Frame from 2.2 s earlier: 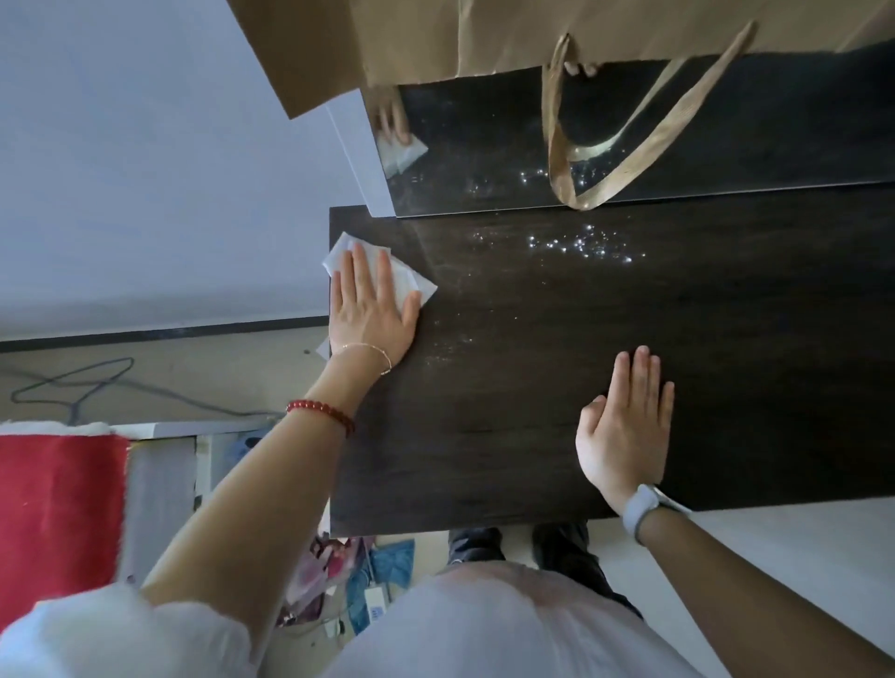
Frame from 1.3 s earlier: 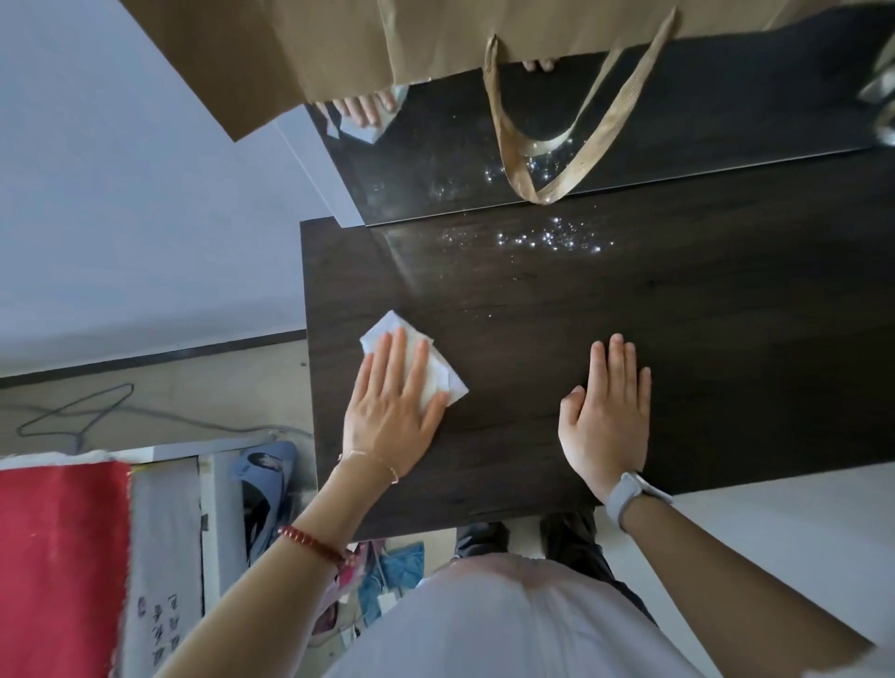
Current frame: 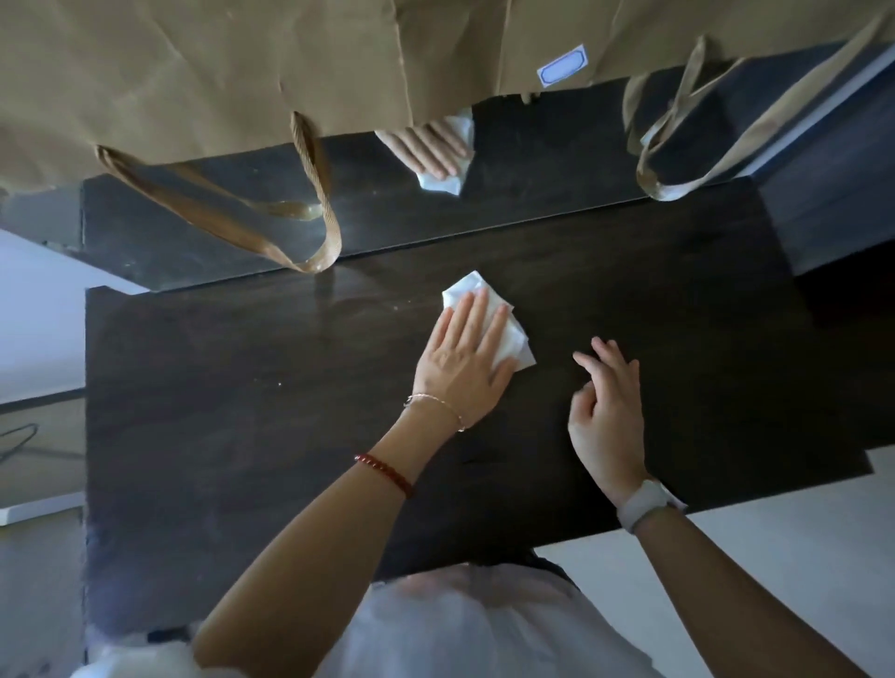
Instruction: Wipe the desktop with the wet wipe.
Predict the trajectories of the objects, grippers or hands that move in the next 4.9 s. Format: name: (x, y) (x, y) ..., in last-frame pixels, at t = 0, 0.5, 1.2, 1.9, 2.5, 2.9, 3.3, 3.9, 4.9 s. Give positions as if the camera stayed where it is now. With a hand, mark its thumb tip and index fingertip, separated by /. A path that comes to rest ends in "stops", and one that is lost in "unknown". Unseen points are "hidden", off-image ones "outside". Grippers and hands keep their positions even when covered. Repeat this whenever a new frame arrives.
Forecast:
white wet wipe: (487, 320) (478, 353) (549, 360) (434, 414) (337, 399) (279, 367) (285, 329) (314, 346) (62, 360)
left hand: (506, 357)/(493, 311) (456, 346)/(452, 341) (537, 409)/(541, 374) (247, 458)/(215, 429) (228, 457)/(190, 427) (210, 459)/(184, 425) (131, 503)/(103, 472) (116, 508)/(77, 480) (47, 532)/(98, 503)
right hand: (588, 387)/(576, 356) (517, 349)/(508, 316) (549, 347)/(556, 321) (428, 464)/(426, 409) (348, 435)/(337, 388) (278, 414)/(279, 363) (273, 369)/(285, 322) (297, 399)/(318, 357) (78, 398)/(72, 367)

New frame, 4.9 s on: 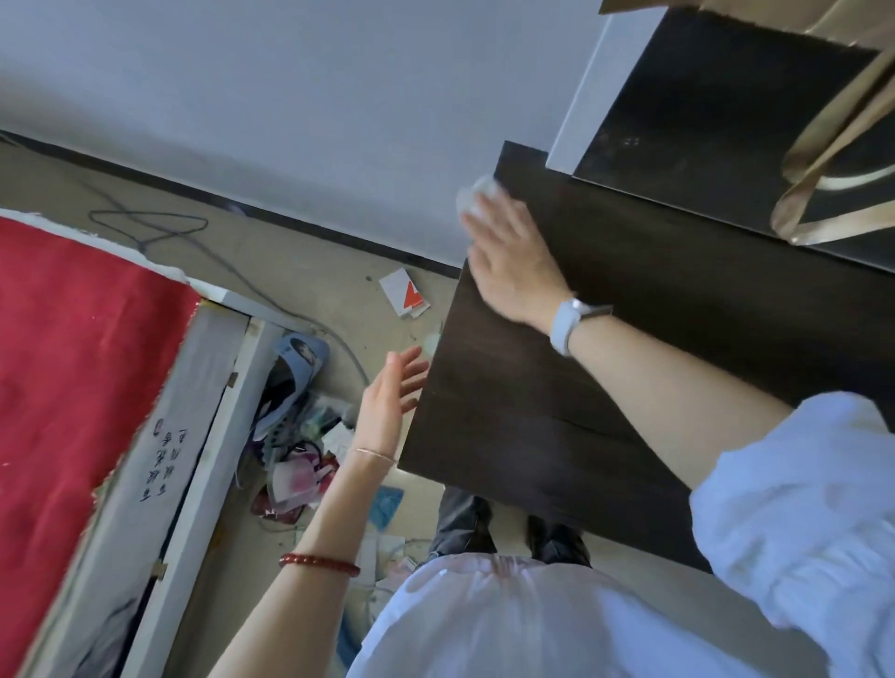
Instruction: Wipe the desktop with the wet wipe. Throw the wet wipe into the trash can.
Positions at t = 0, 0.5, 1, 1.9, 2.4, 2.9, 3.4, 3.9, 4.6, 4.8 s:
white wet wipe: (480, 200) (468, 461) (767, 513) (804, 343) (563, 185) (463, 399) (805, 551) outside outside outside
left hand: (394, 348)/(420, 343) (418, 394)/(417, 371) (457, 419)/(423, 377) (502, 307)/(468, 258) (469, 302)/(471, 259) (427, 375)/(421, 341) (598, 560)/(585, 502) outside outside outside
right hand: (479, 243)/(468, 210) (475, 522)/(456, 469) (715, 543)/(726, 499) (758, 351)/(792, 328) (544, 220)/(536, 194) (482, 448)/(448, 410) (803, 652)/(782, 551) outside outside outside

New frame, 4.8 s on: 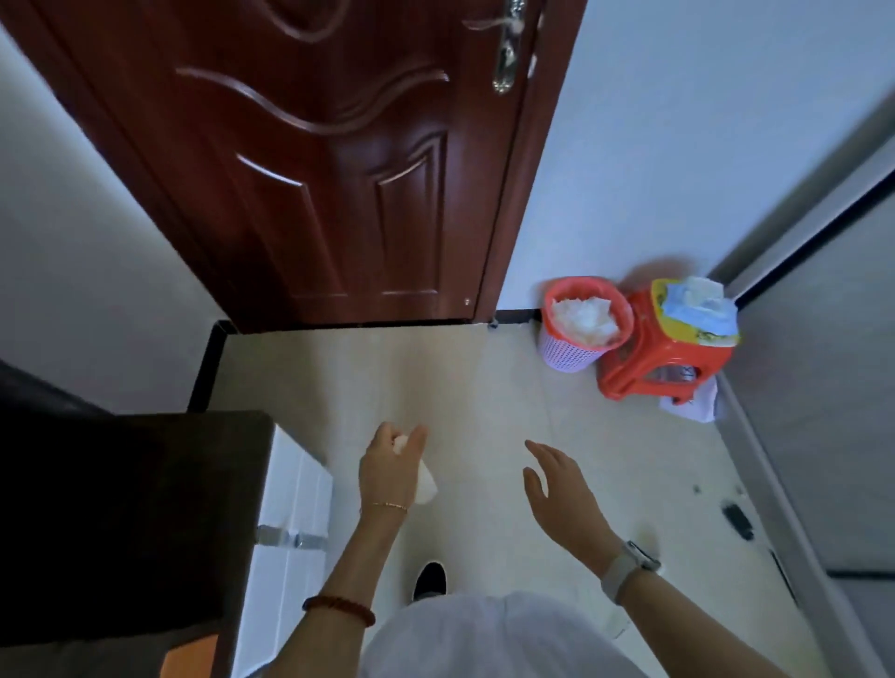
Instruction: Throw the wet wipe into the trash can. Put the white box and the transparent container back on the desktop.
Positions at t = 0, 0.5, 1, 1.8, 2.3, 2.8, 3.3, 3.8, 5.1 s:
white wet wipe: (418, 472) (579, 306) (635, 249) hidden hidden hidden hidden hidden hidden
transparent plastic compartment case: outside outside outside outside outside outside outside outside (162, 514)
left hand: (417, 422)/(405, 449) (572, 314)/(584, 300) (634, 261)/(636, 249) (577, 205)/(561, 201) (404, 232)/(361, 238) outside outside outside (35, 656)/outside
right hand: (524, 467)/(526, 435) (661, 345)/(655, 348) (676, 279)/(669, 287) (619, 208)/(610, 213) (459, 163)/(434, 175) (80, 341)/(29, 342) outside outside (161, 484)/(116, 494)

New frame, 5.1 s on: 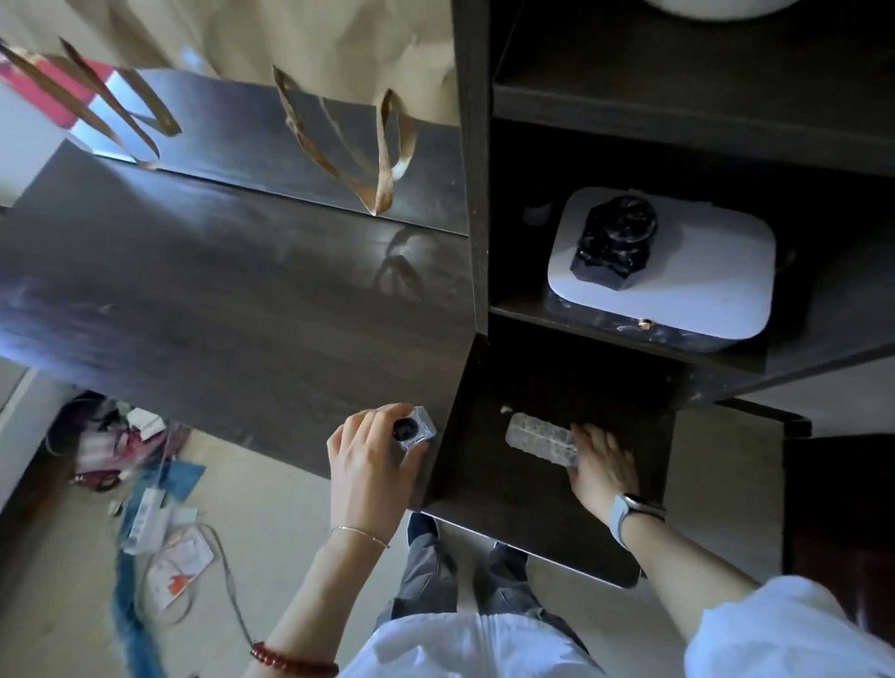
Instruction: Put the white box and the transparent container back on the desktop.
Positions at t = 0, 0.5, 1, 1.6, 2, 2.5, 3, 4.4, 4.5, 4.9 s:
white lidded box: (663, 268) (663, 268) (663, 268) (663, 268) (663, 268) (646, 263) (631, 335) (184, 277) (170, 269) (157, 263)
black faceted bottle: (614, 242) (614, 242) (614, 242) (614, 242) (636, 277) (737, 308) (722, 424) (216, 313) (224, 295) (92, 208)
small clear bottle with black cap: (411, 429) (416, 326) (463, 257) stops
left hand: (424, 441)/(408, 415) (421, 335)/(420, 312) (452, 269)/(467, 242) (451, 278)/(457, 244) (479, 312)/(488, 299) (597, 292)/(547, 263) (582, 357)/(538, 300) (159, 298)/(164, 279) (133, 291)/(160, 278) (40, 232)/(39, 216)
right hand: (572, 458)/(574, 413) (539, 370)/(544, 330) (528, 340)/(539, 292) (571, 259)/(668, 245) (593, 292)/(659, 286) (701, 306)/(753, 308) (665, 419)/(715, 410) (190, 322)/(236, 310) (200, 307)/(240, 295) (76, 224)/(104, 190)

